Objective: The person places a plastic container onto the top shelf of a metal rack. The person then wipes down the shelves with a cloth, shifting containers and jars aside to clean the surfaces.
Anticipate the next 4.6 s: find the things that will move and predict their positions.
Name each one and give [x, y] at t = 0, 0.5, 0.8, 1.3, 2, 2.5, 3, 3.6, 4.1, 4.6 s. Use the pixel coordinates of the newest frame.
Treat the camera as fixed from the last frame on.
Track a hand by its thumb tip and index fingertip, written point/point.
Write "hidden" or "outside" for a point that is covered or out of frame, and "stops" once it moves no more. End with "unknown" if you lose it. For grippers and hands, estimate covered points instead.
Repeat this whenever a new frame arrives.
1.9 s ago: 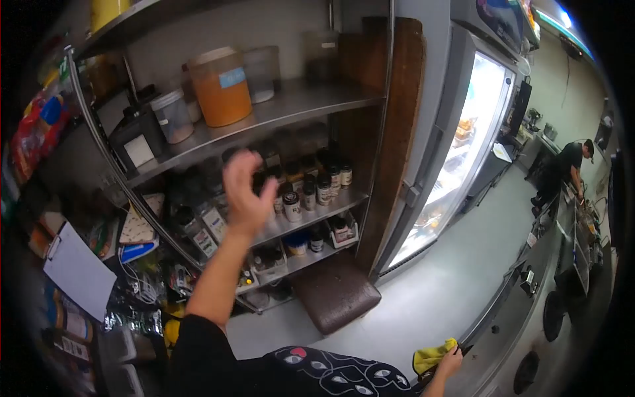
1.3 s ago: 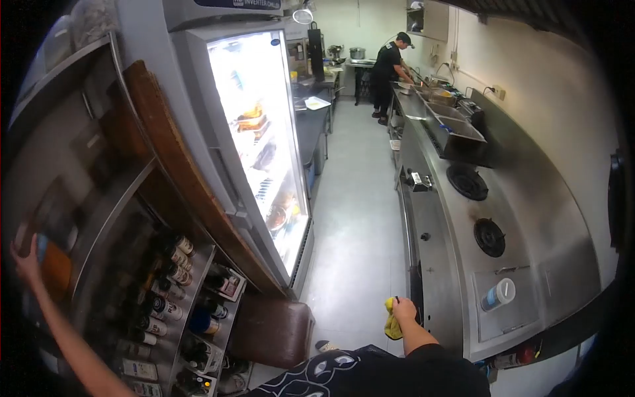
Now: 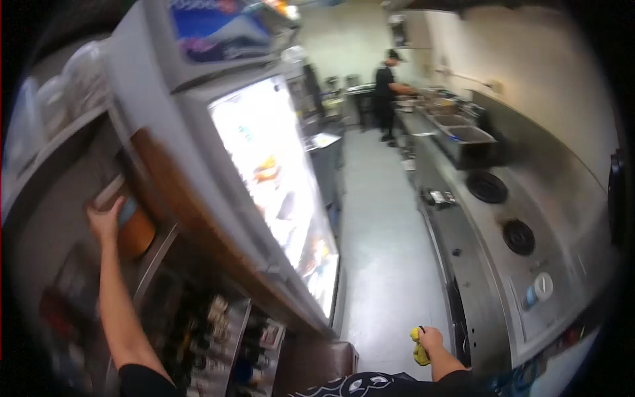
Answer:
plastic tub of orange powder: [127, 218] [141, 215] [129, 212] stops
yellow and grey cloth: [420, 346] [451, 364] [421, 336] [267, 308] [153, 246] [154, 245] [154, 244] [156, 244] [142, 251] [140, 251]
clear lidded container of white powder: [83, 283] [83, 283] [83, 283] [83, 283] [82, 292] [86, 292] [75, 359] [67, 355] stops
left hand: [118, 197]/[90, 201] [126, 196]/[114, 209] [116, 215]/[96, 208] [72, 296]/[62, 287] [70, 282]/[57, 283] [64, 282]/[47, 280] unknown
right hand: [420, 330]/[424, 332] [452, 348]/[456, 351] [413, 322]/[416, 322] [263, 288]/[257, 265] [131, 275]/[131, 261] [132, 275]/[133, 257] stops

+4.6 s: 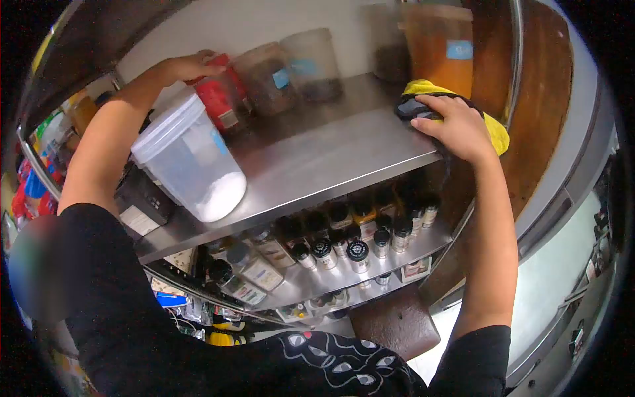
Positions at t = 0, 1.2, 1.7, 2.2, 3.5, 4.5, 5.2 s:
yellow and grey cloth: [451, 112] [461, 114] [461, 115] [464, 118] [411, 108] [365, 111] [297, 143]
clear lidded container of white powder: [192, 161] [192, 161] [192, 161] [192, 161] [192, 161] [174, 165] [176, 166]
red jar with red lid: [222, 94] [240, 29] [249, 25] [380, 34] [348, 48] stops
left hand: [224, 73]/[214, 57] outside [238, 19]/outside [400, 12]/outside [168, 134]/[154, 83] [205, 187]/[143, 162] [194, 186]/[140, 162]
right hand: [417, 124]/[424, 99] [421, 126]/[425, 100] [422, 126]/[425, 103] [428, 125]/[432, 111] [371, 112]/[380, 99] [331, 123]/[341, 94] [267, 158]/[259, 143]

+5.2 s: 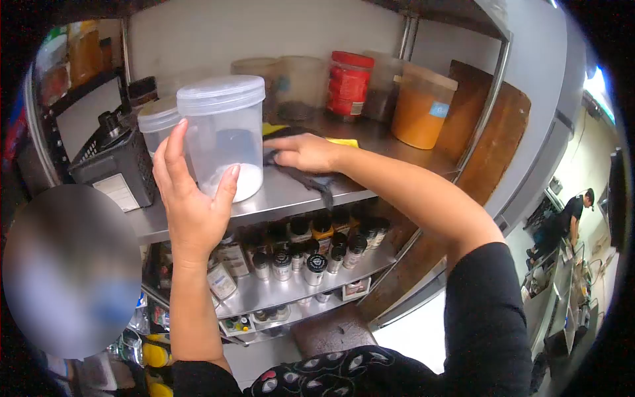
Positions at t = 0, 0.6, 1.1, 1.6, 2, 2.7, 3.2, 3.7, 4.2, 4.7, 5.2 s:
yellow and grey cloth: [306, 154] [343, 139] [361, 189] [430, 160] [321, 214] [410, 182] [422, 184] [275, 191] [370, 181] [417, 177] [434, 172]
clear lidded container of white powder: [224, 139] [218, 141] [258, 139] [263, 132] [274, 111] [228, 132] [213, 140] [264, 138] [262, 146] [229, 140] [304, 152]
left hand: [227, 166]/[181, 120] [221, 163]/[173, 121] [231, 168]/[174, 122] [224, 159]/[174, 122] [197, 153]/[163, 125] [167, 157]/[165, 137] [155, 161]/[153, 144] [187, 154]/[163, 129] [183, 149]/[161, 126] [166, 155]/[157, 138] [206, 143]/[183, 127]
right hand: [279, 160]/[265, 145] [310, 146]/[317, 127] [358, 211]/[341, 184] [413, 156]/[413, 153] [307, 218]/[298, 186] [430, 173]/[429, 161] [430, 173]/[438, 160] [252, 239]/[263, 193] [350, 211]/[361, 183] [398, 188]/[418, 171] [415, 181]/[433, 170]

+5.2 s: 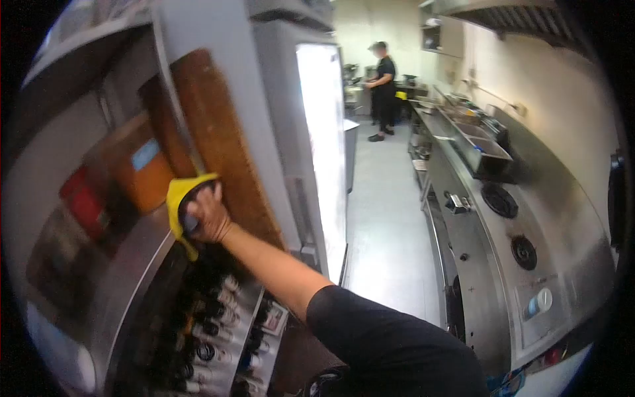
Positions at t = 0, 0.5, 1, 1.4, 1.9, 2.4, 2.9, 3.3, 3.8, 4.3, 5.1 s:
yellow and grey cloth: [190, 206] [185, 205] [128, 295] [112, 332] [109, 336] [111, 334] [110, 336] [109, 338] [111, 343] [232, 382] [509, 348]
clear lidded container of white powder: [62, 352] [55, 348] [58, 349] [55, 349] hidden hidden hidden hidden [56, 355] [55, 349] [56, 321]
right hand: [186, 229]/[184, 210] [183, 224]/[179, 203] [133, 322]/[123, 303] [123, 361]/[107, 344] [126, 352]/[108, 347] [133, 350]/[111, 347] [130, 353]/[111, 347] [130, 355]/[108, 348] [127, 356]/[108, 351] [250, 370]/[224, 366] [515, 344]/[517, 334]

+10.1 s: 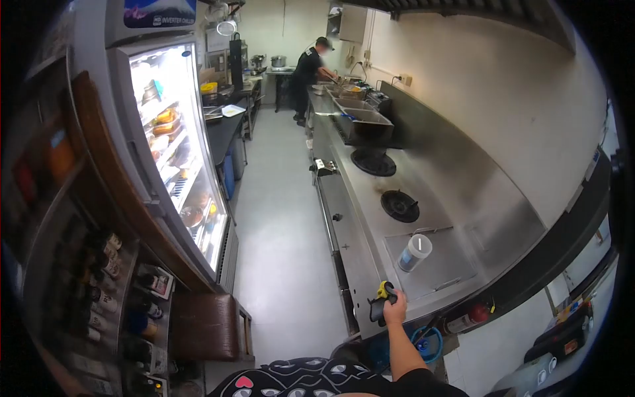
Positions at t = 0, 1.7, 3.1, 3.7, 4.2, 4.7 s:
yellow and grey cloth: [382, 301] [383, 300] hidden [326, 322] [260, 270] [59, 163]

